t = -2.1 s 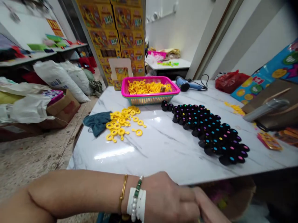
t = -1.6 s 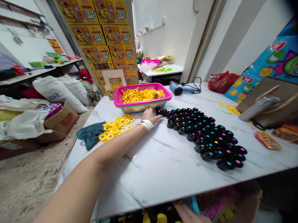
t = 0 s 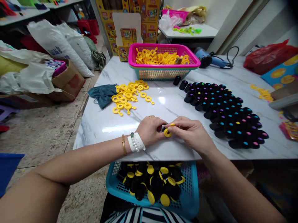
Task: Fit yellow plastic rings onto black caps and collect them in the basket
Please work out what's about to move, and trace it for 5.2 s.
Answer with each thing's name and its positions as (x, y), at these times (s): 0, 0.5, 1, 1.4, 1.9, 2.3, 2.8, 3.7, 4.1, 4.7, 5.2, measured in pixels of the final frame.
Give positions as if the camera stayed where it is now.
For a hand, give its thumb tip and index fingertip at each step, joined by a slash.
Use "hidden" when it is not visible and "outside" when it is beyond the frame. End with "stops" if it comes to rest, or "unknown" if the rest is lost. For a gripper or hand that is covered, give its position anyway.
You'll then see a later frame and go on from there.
black cap with blue dot: (177, 81) (177, 81) (177, 81) (177, 81) (177, 81) (177, 81) (177, 81) (177, 81) (173, 93) (165, 116) (161, 126)
yellow plastic ring with tab: (149, 99) (149, 99) (149, 99) (149, 99) (149, 99) (149, 99) (149, 99) (167, 113) (168, 115) (175, 119) (166, 125)
left hand: (171, 134)/(166, 130) (172, 135)/(166, 131) (171, 126)/(169, 133) (174, 136)/(169, 129) (175, 135)/(170, 128) (170, 136)/(167, 130) (167, 136)/(167, 133) (163, 107)/(167, 107) unknown
right hand: (170, 127)/(167, 127) (169, 122)/(170, 126) (169, 123)/(169, 127) (175, 123)/(171, 127) (173, 128)/(173, 124) (167, 129)/(168, 128) (163, 130)/(166, 132) (171, 115)/(171, 107) (171, 117)/(169, 111) (176, 116)/(174, 115) (164, 121)/(164, 122)

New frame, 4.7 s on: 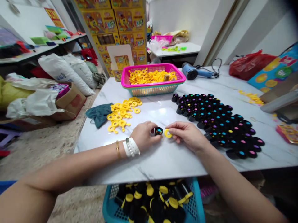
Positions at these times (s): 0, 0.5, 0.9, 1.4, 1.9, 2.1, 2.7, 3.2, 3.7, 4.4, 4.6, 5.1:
black cap with blue dot: (159, 131) (156, 142) (156, 141) (157, 143) (159, 145) (156, 142) (157, 145) (160, 145) (175, 193) hidden hidden hidden
yellow plastic ring with tab: (168, 133) (157, 141) (158, 142) (159, 143) (160, 143) (158, 142) (159, 144) (161, 146) (166, 192) hidden hidden hidden
black cap with purple dot: hidden hidden hidden hidden hidden hidden hidden hidden hidden hidden (180, 108) (172, 120)
yellow plastic ring with tab: hidden hidden hidden hidden hidden hidden hidden hidden hidden (164, 144) (163, 147) (182, 146)
left hand: (161, 134)/(159, 129) (160, 148)/(158, 143) (163, 149)/(159, 143) (161, 150)/(157, 148) (161, 143)/(160, 142) (162, 150)/(158, 144) (162, 150)/(161, 143) (164, 151)/(164, 147) (139, 152)/(139, 141) (158, 142)/(159, 145) (172, 125)/(170, 122) (172, 125)/(171, 120)
right hand: (167, 131)/(166, 130) (156, 137)/(158, 137) (159, 138)/(162, 141) (159, 140)/(163, 142) (160, 139)/(163, 141) (161, 140)/(165, 140) (168, 145)/(167, 140) (158, 144)/(162, 140) (168, 201)/(166, 194) (163, 145)/(159, 145) (169, 147)/(165, 149) (181, 146)/(181, 144)

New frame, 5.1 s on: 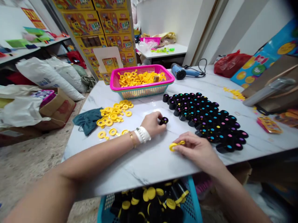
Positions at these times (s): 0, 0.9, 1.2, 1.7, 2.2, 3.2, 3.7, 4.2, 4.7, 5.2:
black cap with purple dot: (163, 121) (149, 152) (148, 152) (148, 156) (149, 157) (151, 157) (149, 156) (151, 158) (149, 156) (148, 155)
yellow plastic ring with tab: (174, 147) (154, 151) (155, 152) (156, 154) (157, 154) (158, 154) (157, 155) (157, 154) stops
left hand: (164, 126)/(163, 121) (160, 158)/(157, 153) (162, 160)/(155, 153) (161, 158)/(154, 157) (164, 165)/(157, 151) (163, 164)/(155, 156) (162, 164)/(157, 157) (160, 159)/(157, 153) (157, 159)/(159, 151) (156, 161)/(156, 158)
right hand: (173, 147)/(174, 145) (151, 149)/(158, 147) (153, 147)/(160, 149) (154, 148)/(161, 150) (156, 149)/(160, 148) (156, 150)/(162, 152) (155, 152)/(162, 153) (156, 151)/(160, 151) (158, 156)/(159, 147) (162, 156)/(164, 152)

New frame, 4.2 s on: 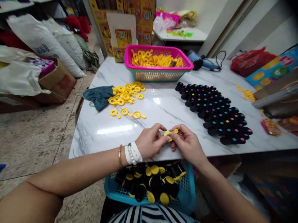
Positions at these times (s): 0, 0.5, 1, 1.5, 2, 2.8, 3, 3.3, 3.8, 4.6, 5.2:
black cap with purple dot: hidden hidden hidden hidden hidden (188, 100) (178, 113) (168, 129) (168, 130) (170, 129) (167, 130)
yellow plastic ring with tab: (137, 115) (137, 115) (137, 115) (137, 115) (146, 118) (184, 135) (186, 135) (175, 131) (172, 129) (172, 126) (170, 129)
left hand: (173, 139)/(168, 134) (168, 139)/(170, 133) (166, 141)/(166, 139) (165, 145)/(166, 140) (146, 121)/(145, 121) (189, 104)/(188, 100) (178, 117)/(178, 112) (172, 135)/(173, 128) (175, 135)/(172, 134) (175, 130)/(175, 133) (174, 136)/(175, 127)
right hand: (170, 132)/(172, 133) (172, 136)/(170, 130) (174, 137)/(174, 135) (163, 141)/(164, 133) (175, 160)/(173, 149) (185, 135)/(184, 133) (186, 134)/(186, 135) (177, 128)/(178, 130) (173, 125)/(176, 128) (172, 128)/(174, 127) (175, 129)/(171, 129)

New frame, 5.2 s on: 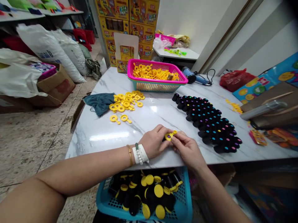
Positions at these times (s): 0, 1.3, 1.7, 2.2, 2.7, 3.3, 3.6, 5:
black cap with teal dot: hidden hidden hidden (178, 121) (161, 137) (158, 139) (159, 139) (160, 139)
yellow plastic ring with tab: (124, 118) (137, 121) (172, 137) (172, 142) (171, 148) (162, 139) (163, 138) (163, 137)
left hand: (172, 144)/(172, 135) (141, 133)/(142, 135) (177, 122)/(178, 118) (179, 126)/(178, 121) (162, 142)/(162, 136) (163, 143)/(162, 139) (163, 144)/(161, 139) (164, 142)/(158, 138)
right hand: (173, 137)/(169, 137) (171, 167)/(165, 159) (169, 159)/(169, 141) (181, 167)/(173, 157) (174, 152)/(166, 145) (160, 135)/(161, 132) (162, 134)/(163, 135) (159, 136)/(163, 137)

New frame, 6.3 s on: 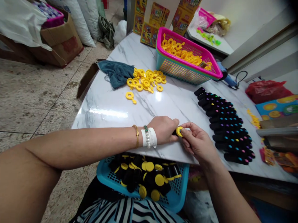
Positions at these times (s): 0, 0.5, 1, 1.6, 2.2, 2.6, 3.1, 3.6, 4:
black cap with teal dot: (175, 132) (177, 132) (176, 129) (175, 131) (179, 180) hidden hidden hidden hidden
yellow plastic ring with tab: (180, 131) (179, 132) (179, 129) (179, 133) (176, 176) hidden hidden hidden hidden
black cap with purple dot: hidden hidden hidden hidden hidden hidden hidden (200, 102) (181, 126)
yellow plastic ring with tab: (130, 95) (130, 95) (130, 95) (130, 95) (158, 115) (177, 129) (182, 121) (193, 139) (191, 132)
left hand: (178, 136)/(173, 128) (183, 128)/(177, 130) (181, 135)/(180, 128) (181, 137)/(177, 134) (140, 106)/(143, 103) (174, 126)/(184, 126) (203, 99)/(198, 96) (201, 108)/(197, 103) (183, 133)/(185, 125)
right hand: (181, 128)/(181, 129) (182, 126)/(181, 129) (181, 126)/(179, 129) (179, 127)/(180, 125) (176, 181)/(175, 175) (184, 144)/(186, 136) (184, 128)/(185, 118) (195, 140)/(188, 138) (196, 131)/(193, 128)

